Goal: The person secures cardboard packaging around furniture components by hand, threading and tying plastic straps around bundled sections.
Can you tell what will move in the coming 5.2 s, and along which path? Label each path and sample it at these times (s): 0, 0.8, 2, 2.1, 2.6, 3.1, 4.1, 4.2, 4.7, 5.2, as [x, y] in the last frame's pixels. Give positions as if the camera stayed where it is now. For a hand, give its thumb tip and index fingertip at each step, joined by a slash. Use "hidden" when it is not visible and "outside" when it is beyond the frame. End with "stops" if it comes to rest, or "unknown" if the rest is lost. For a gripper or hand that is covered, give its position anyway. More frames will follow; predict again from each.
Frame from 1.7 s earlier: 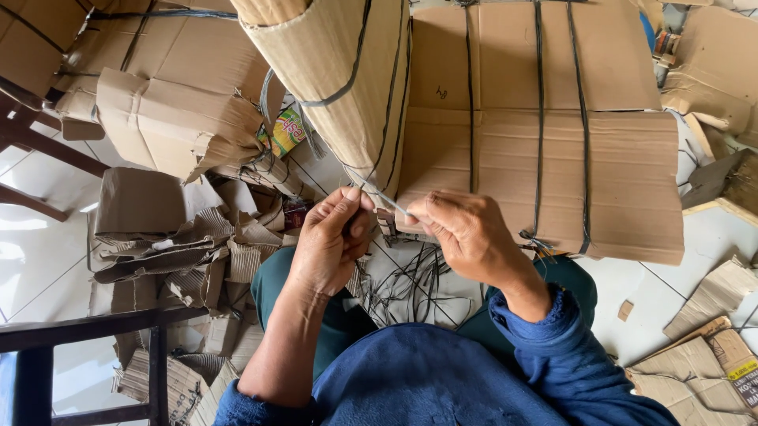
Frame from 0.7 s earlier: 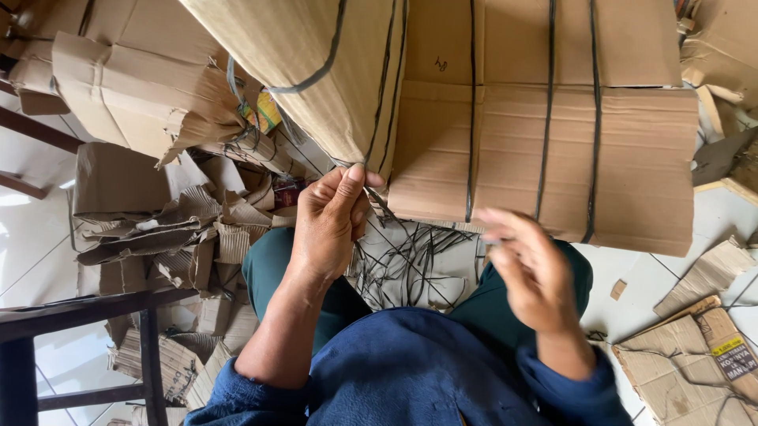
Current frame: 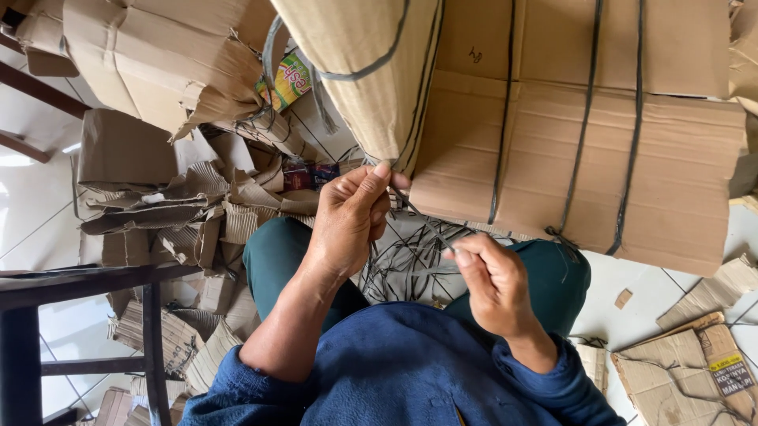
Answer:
gray plastic tying strap: [405, 201] [397, 194] [382, 195] [381, 194] [386, 184] [393, 178] [383, 173] [386, 173] [391, 199] [397, 189]
left hand: [385, 164]/[405, 181] [391, 160]/[402, 185] [379, 165]/[381, 179] [381, 166]/[381, 181] [377, 169]/[379, 184] [384, 176]/[386, 188] [381, 177]/[389, 181] [381, 177]/[390, 182] stops
right hand: [461, 253]/[449, 255] [403, 204]/[414, 166] [386, 205]/[385, 208] [387, 207]/[385, 207] [393, 179]/[391, 170] [399, 168]/[401, 174] [396, 174]/[391, 170] [401, 176]/[396, 173] [428, 268]/[439, 281] [505, 237]/[498, 197]

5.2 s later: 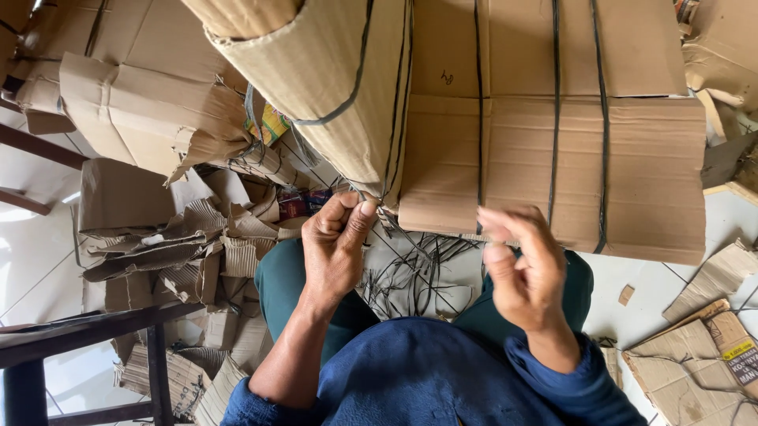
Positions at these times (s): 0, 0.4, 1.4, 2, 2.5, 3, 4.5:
gray plastic tying strap: [381, 211] [383, 207] [376, 175] [389, 171] [380, 175] [381, 183] [361, 183]
left hand: [368, 203]/[376, 209] [364, 198]/[372, 207] [347, 196]/[365, 207] [353, 184]/[364, 198] [354, 181]/[357, 185] [359, 189]/[360, 188] [351, 194]/[355, 192]
right hand: [487, 246]/[476, 209] [406, 224]/[390, 234] [448, 106]/[437, 138] [484, 102]/[477, 137] [405, 184]/[413, 155] [406, 214]/[380, 186] [385, 216]/[366, 180]

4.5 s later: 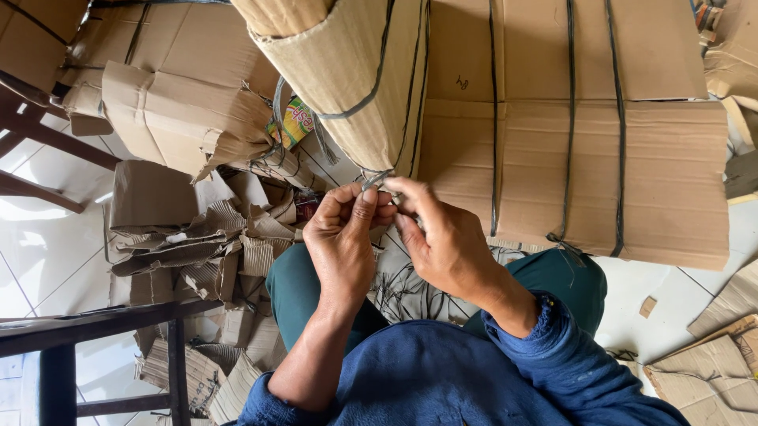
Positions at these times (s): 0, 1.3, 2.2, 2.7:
left hand: [369, 192]/[373, 190] [373, 198]/[370, 199] [378, 211]/[351, 189] [382, 206]/[344, 182]
right hand: [401, 213]/[385, 178] [401, 191]/[380, 189] [392, 201]/[393, 190] [401, 203]/[393, 194]

